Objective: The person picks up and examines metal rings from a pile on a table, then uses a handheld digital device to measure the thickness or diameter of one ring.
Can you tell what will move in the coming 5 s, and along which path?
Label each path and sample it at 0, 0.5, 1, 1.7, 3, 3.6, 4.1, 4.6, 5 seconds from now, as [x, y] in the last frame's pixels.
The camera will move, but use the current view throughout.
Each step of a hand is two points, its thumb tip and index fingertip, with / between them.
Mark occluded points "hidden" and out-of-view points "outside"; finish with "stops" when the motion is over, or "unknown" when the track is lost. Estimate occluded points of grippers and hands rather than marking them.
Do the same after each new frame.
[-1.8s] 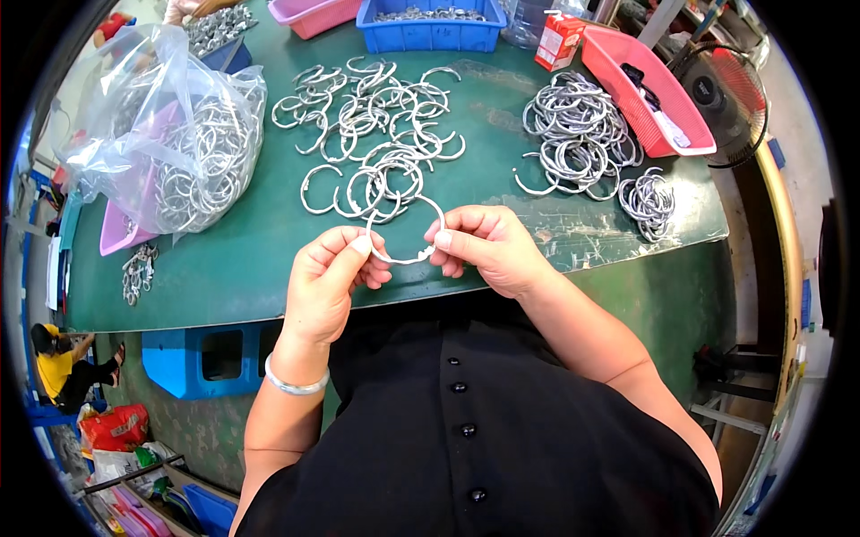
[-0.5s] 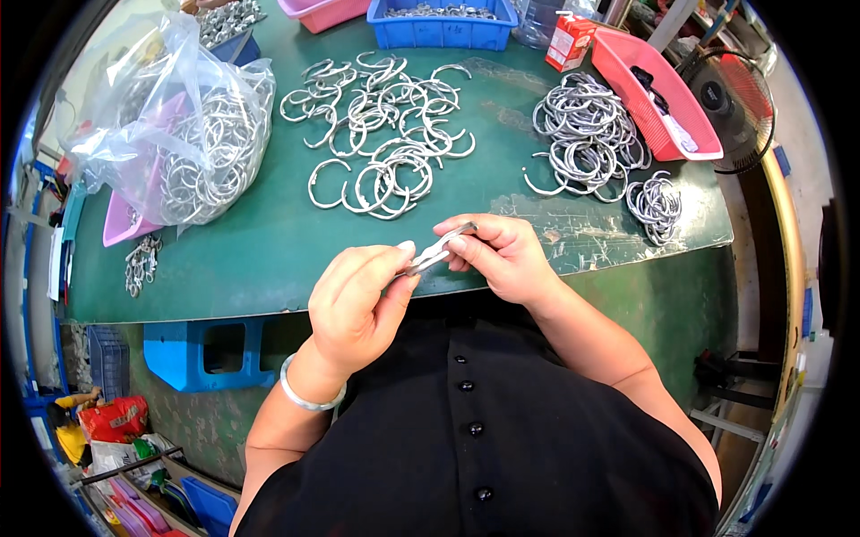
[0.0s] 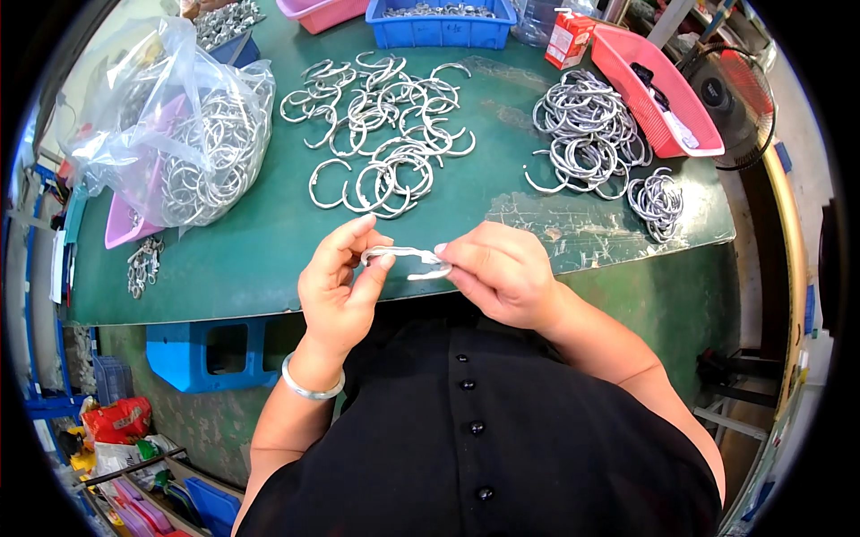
silver open metal ring: [406, 262] [391, 278] [392, 278] [316, 237] hidden hidden hidden hidden hidden
silver open metal ring: hidden hidden hidden hidden [408, 187] [407, 213] [406, 220] stops
left hand: [387, 259]/[371, 217] [402, 261]/[393, 219] [400, 258]/[389, 220] [294, 266]/[288, 262] [391, 226]/[405, 211] [370, 230]/[388, 238] [369, 234]/[382, 247] [371, 240]/[382, 250] [366, 224]/[383, 231]
right hand: [449, 269]/[447, 252] [435, 301]/[430, 284] [445, 298]/[436, 281] [434, 251]/[430, 235] [442, 204]/[430, 202] [453, 216]/[434, 213] unknown

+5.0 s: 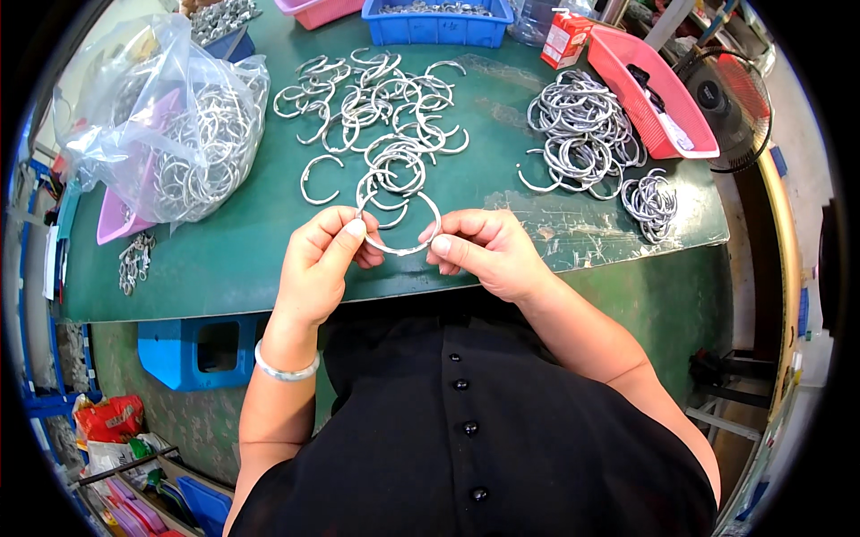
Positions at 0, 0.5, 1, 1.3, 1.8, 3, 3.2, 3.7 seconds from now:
silver open metal ring: [399, 222] [404, 227] [409, 215] [410, 215] [410, 216] [591, 114] hidden hidden
left hand: [357, 221]/[374, 227] [358, 218]/[378, 205] [411, 251]/[392, 194] [411, 243]/[393, 195] [408, 240]/[398, 198] [399, 251]/[400, 220] stops
right hand: [437, 239]/[424, 241] [435, 242]/[419, 253] [439, 238]/[421, 239] [440, 236]/[420, 244] [437, 236]/[418, 244] [611, 110]/[608, 125] [607, 112]/[606, 118] [550, 134]/[553, 122]

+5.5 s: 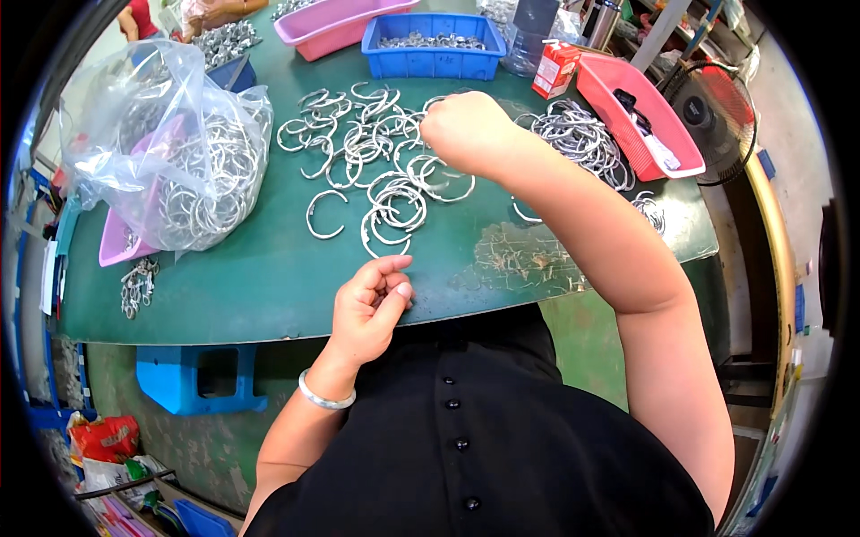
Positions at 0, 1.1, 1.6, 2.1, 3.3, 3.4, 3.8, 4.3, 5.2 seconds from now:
silver open metal ring: [433, 118] [411, 250] [411, 251] [411, 250] [389, 264] [387, 268] [387, 271] [436, 269] [416, 273]
left hand: [403, 288]/[408, 262] [378, 263]/[390, 246] [376, 258]/[388, 246] [376, 256]/[388, 245] [372, 261]/[386, 246] [370, 260]/[385, 245] [367, 262]/[381, 242] [404, 288]/[412, 266] [389, 262]/[404, 246]
right hand: [450, 139]/[447, 137] [453, 241]/[428, 245] [449, 257]/[430, 250] unknown

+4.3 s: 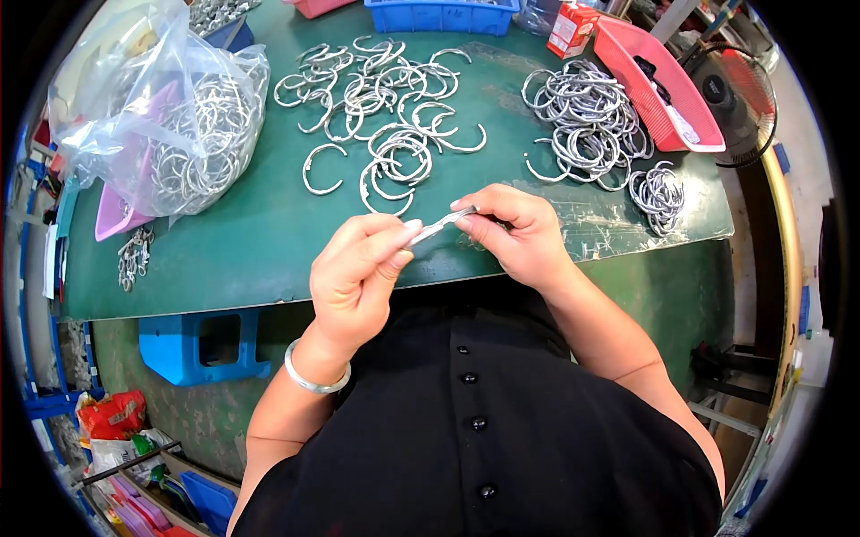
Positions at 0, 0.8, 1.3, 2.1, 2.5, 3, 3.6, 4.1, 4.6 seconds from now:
silver open metal ring: [438, 227] [416, 230] [443, 226] [671, 198] hidden hidden hidden hidden hidden
silver open metal ring: [433, 118] [433, 118] [433, 118] [433, 118] [433, 118] [435, 118] [439, 207] stops
left hand: [402, 247]/[410, 222] [386, 219]/[403, 202] [418, 225]/[439, 210] [403, 223]/[417, 205] [406, 225]/[422, 209] [412, 229]/[427, 215] [398, 211]/[414, 204] [395, 213]/[406, 210] [399, 217]/[408, 215]
right hand: [463, 225]/[459, 210] [446, 261]/[445, 245] [464, 254]/[465, 238] [688, 193]/[690, 186] [596, 158]/[596, 142] [446, 143]/[446, 133] [484, 220]/[472, 207] [479, 210]/[465, 184] [474, 216]/[462, 184]

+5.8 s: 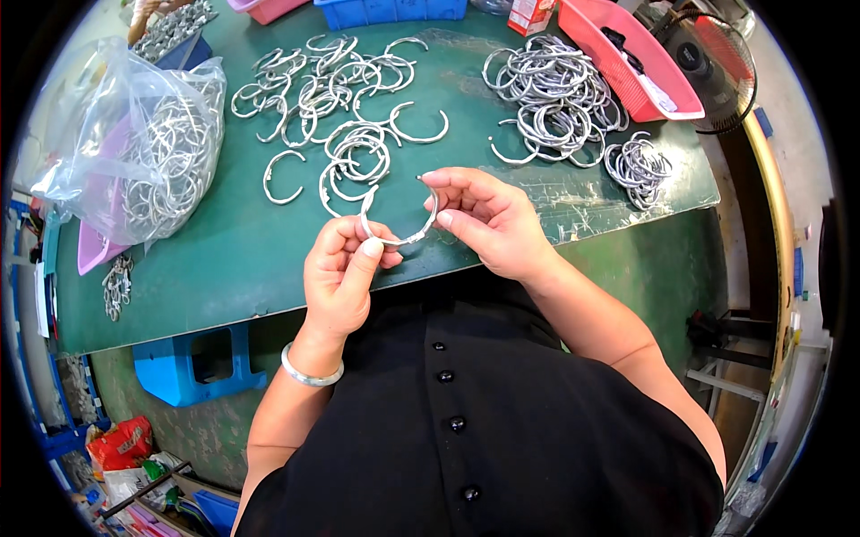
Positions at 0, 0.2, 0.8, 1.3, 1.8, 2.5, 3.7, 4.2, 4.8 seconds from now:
silver open metal ring: [399, 213] [400, 213] [399, 211] [382, 229] [372, 234] [407, 235] hidden hidden hidden
silver open metal ring: [419, 122] [419, 122] [419, 122] [419, 122] [419, 122] [419, 122] [416, 122] [414, 115] [371, 198]
left hand: [374, 241]/[375, 231] [373, 243]/[374, 233] [366, 233]/[372, 223] [365, 228]/[378, 212] [366, 228]/[380, 215] [371, 248]/[366, 232] unknown
right hand: [443, 219]/[428, 178] [446, 218]/[428, 179] [439, 225]/[429, 180] [419, 258]/[402, 207] [410, 278]/[398, 255] [446, 227]/[447, 214] [429, 153]/[423, 138] [436, 135]/[427, 137] [431, 217]/[414, 204]

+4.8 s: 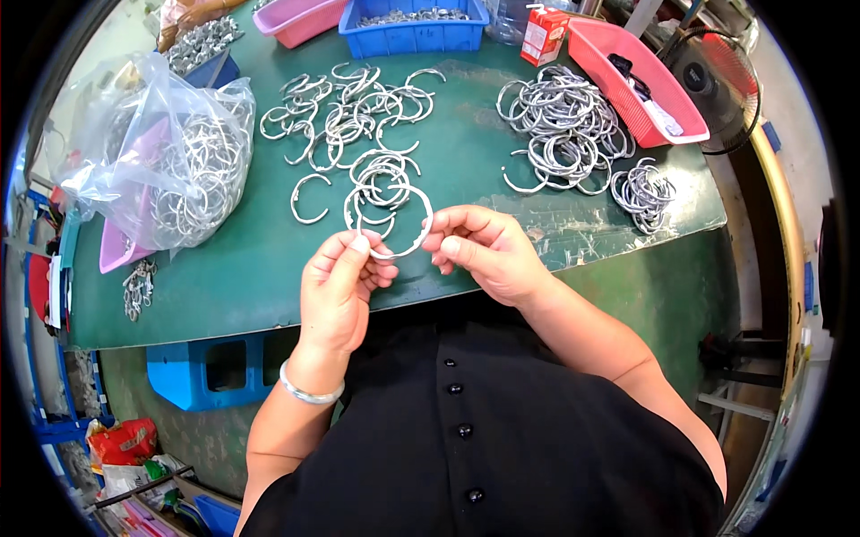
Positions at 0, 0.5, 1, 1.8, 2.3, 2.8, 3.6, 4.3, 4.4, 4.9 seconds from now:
silver open metal ring: [392, 222] [396, 237] [399, 242] [401, 247] [399, 249] [399, 245] [399, 245] [399, 249] [399, 246] [411, 263]
left hand: [357, 238]/[376, 239] [356, 243]/[372, 243] [356, 243]/[372, 243] [360, 241]/[375, 242] [357, 238]/[375, 238] [351, 239]/[376, 239] [353, 241]/[376, 237] [353, 242]/[373, 236] [353, 243]/[372, 234] [368, 271]/[377, 256]
right hand: [446, 241]/[431, 229] [444, 242]/[430, 240] [441, 247]/[430, 248] [436, 249]/[431, 264] [437, 254]/[426, 266] [440, 246]/[429, 262] [441, 246]/[433, 263] [439, 254]/[431, 265] [438, 253]/[430, 264] [445, 263]/[435, 249]

